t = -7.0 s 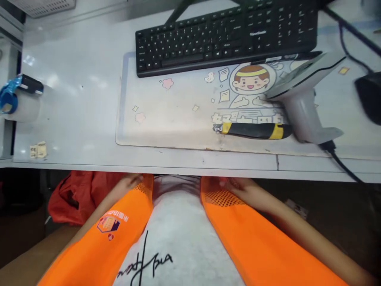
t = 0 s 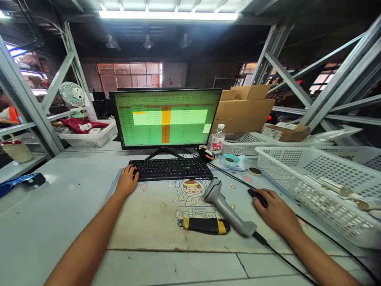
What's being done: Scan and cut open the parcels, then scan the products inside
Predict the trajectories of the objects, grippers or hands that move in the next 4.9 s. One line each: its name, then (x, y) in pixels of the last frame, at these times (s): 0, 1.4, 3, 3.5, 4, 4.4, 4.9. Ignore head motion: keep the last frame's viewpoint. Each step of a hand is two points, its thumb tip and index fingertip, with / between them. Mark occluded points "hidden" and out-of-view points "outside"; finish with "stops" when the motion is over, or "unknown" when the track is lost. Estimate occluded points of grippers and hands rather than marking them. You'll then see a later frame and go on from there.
left hand: (137, 172)/(137, 169) (137, 172)/(137, 169) (140, 173)/(138, 168) (150, 179)/(143, 168) stops

